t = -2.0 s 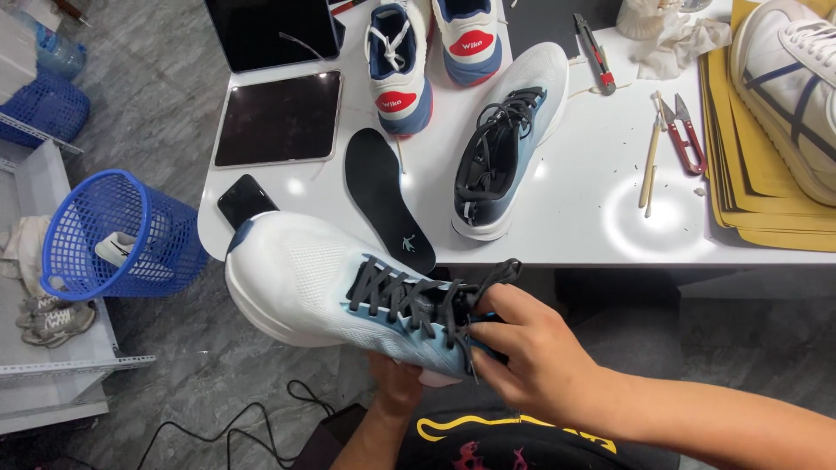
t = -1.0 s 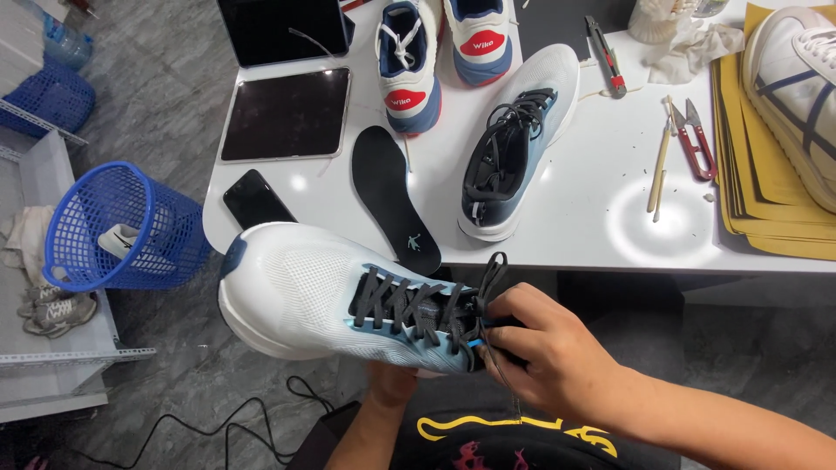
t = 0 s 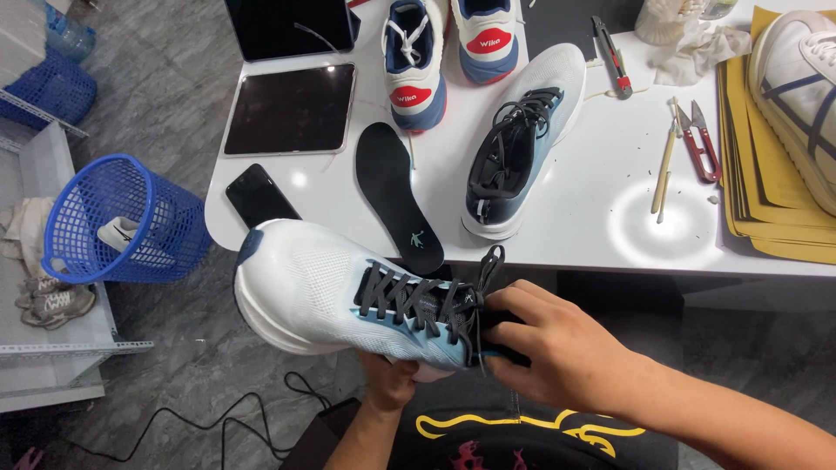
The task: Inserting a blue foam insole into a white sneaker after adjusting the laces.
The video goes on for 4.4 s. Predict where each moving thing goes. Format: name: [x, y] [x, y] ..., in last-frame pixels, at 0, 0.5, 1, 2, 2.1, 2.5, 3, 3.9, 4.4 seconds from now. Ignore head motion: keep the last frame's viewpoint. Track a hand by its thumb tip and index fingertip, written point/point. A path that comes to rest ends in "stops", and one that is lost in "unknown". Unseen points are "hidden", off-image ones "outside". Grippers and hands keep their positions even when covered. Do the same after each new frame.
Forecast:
white and blue sneaker with black laces: [363, 299] [377, 284] [392, 330] [390, 311] [387, 308] [394, 308] [401, 311] [412, 318] [424, 340]
black insole with teal logo: [500, 334] [500, 336] [500, 356] [496, 383] [485, 382] [486, 376] [451, 391] hidden hidden
left hand: [414, 364]/[401, 306] [422, 341]/[411, 300] [384, 362]/[394, 271] [340, 324]/[382, 256] [336, 320]/[385, 257] [339, 313]/[387, 267] [343, 297]/[402, 268] [362, 319]/[411, 298] [400, 366]/[420, 325]
right hand: [500, 365]/[498, 335] [480, 342]/[491, 329] [489, 375]/[493, 355] [504, 397]/[471, 369] [496, 396]/[471, 373] [467, 366]/[469, 349] [469, 394]/[459, 362] [494, 417]/[499, 411] [496, 412]/[491, 395]

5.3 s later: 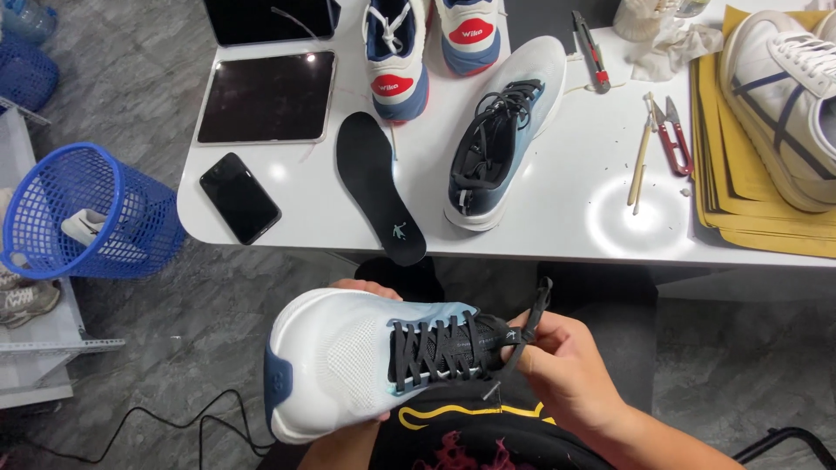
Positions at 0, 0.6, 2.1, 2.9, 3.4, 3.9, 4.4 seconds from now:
white and blue sneaker with black laces: [389, 355] [430, 343] [452, 328] [455, 339] [451, 334] [464, 348] [458, 351]
left hand: [322, 422]/[382, 366] [380, 417]/[414, 370] [408, 344]/[431, 293] [428, 353]/[438, 293] [409, 331]/[443, 291] [424, 329]/[435, 268] [428, 354]/[409, 273]
right hand: [510, 351]/[502, 341] [501, 397]/[487, 391] [503, 394]/[495, 393] unknown

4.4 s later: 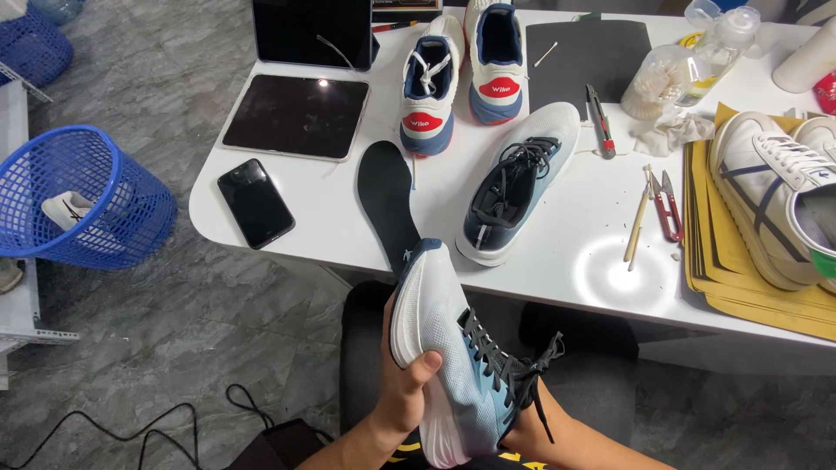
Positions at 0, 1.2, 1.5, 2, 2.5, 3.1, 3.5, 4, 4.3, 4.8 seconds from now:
white and blue sneaker with black laces: [453, 363] [464, 389] [466, 390] [456, 380] [435, 366] [440, 351] [443, 348] [450, 364] [437, 354] [441, 356]
left hand: [438, 355]/[419, 282] [457, 439]/[391, 318] [464, 449]/[396, 321] [446, 423]/[390, 302] [403, 378]/[422, 342] [411, 345]/[430, 313] [409, 334]/[427, 302] [433, 371]/[418, 296] [409, 351]/[417, 297] [403, 323]/[436, 311]
right hand: [490, 430]/[485, 397] [497, 431]/[481, 400] [511, 444]/[489, 405] [500, 433]/[484, 416] [495, 430]/[489, 403] [495, 426]/[477, 408] [498, 428]/[487, 420] [494, 432]/[479, 411] [486, 423]/[476, 414] [496, 426]/[493, 424]

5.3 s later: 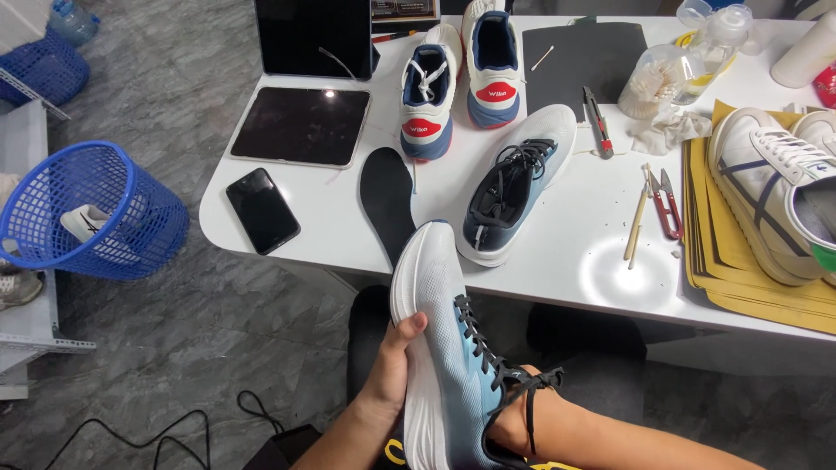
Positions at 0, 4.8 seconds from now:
white and blue sneaker with black laces: [447, 355] [484, 360]
left hand: [416, 319]/[446, 311] [477, 374]/[448, 267]

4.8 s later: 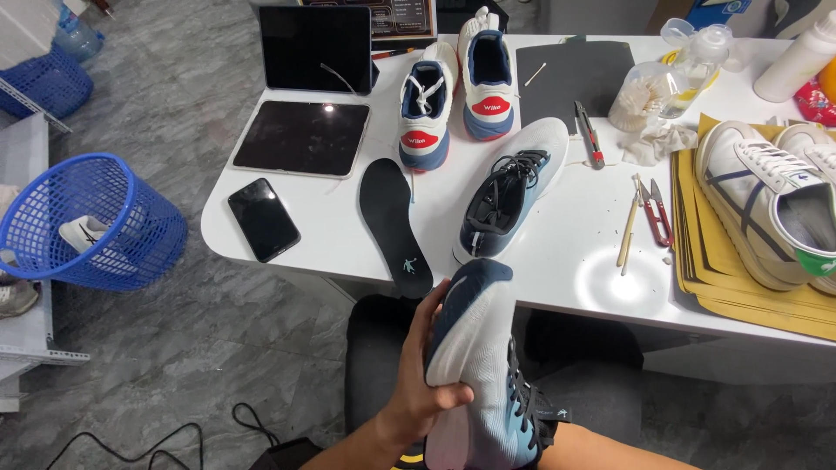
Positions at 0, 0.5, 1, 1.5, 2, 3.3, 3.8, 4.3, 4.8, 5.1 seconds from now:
white and blue sneaker with black laces: [481, 372] [483, 365] [478, 366] [464, 361] [439, 366] [434, 354] [437, 350] [404, 333] [419, 325] [425, 332]
left hand: [475, 384]/[446, 281] [457, 362]/[441, 281] [466, 357]/[442, 293] [427, 358]/[442, 316] [411, 386]/[421, 331] [400, 355]/[428, 323] [396, 341]/[429, 318] [352, 304]/[444, 293] [367, 315]/[432, 292] [389, 323]/[430, 315]

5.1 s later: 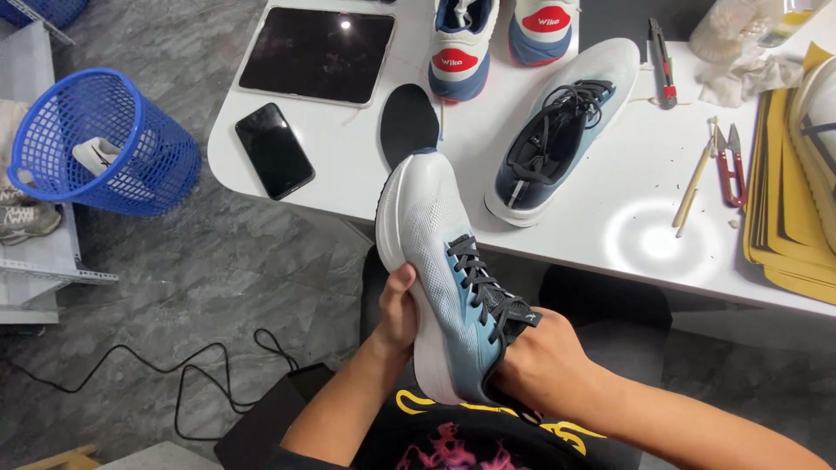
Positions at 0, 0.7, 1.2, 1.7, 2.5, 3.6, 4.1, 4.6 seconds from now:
white and blue sneaker with black laces: [444, 281] [452, 296] [456, 304] [461, 306] [459, 315] [337, 258] [477, 319] [604, 375]
left hand: [405, 270]/[449, 262] [414, 284]/[452, 272] [422, 282]/[457, 265] [444, 288]/[443, 238] [440, 324]/[447, 277] [320, 299]/[351, 242] [342, 300]/[396, 233] [447, 288]/[494, 273]
right hand: [495, 370]/[496, 355] [497, 370]/[471, 332] [507, 387]/[495, 369] [496, 365]/[478, 347] [497, 390]/[468, 371] [529, 377]/[535, 301] unknown

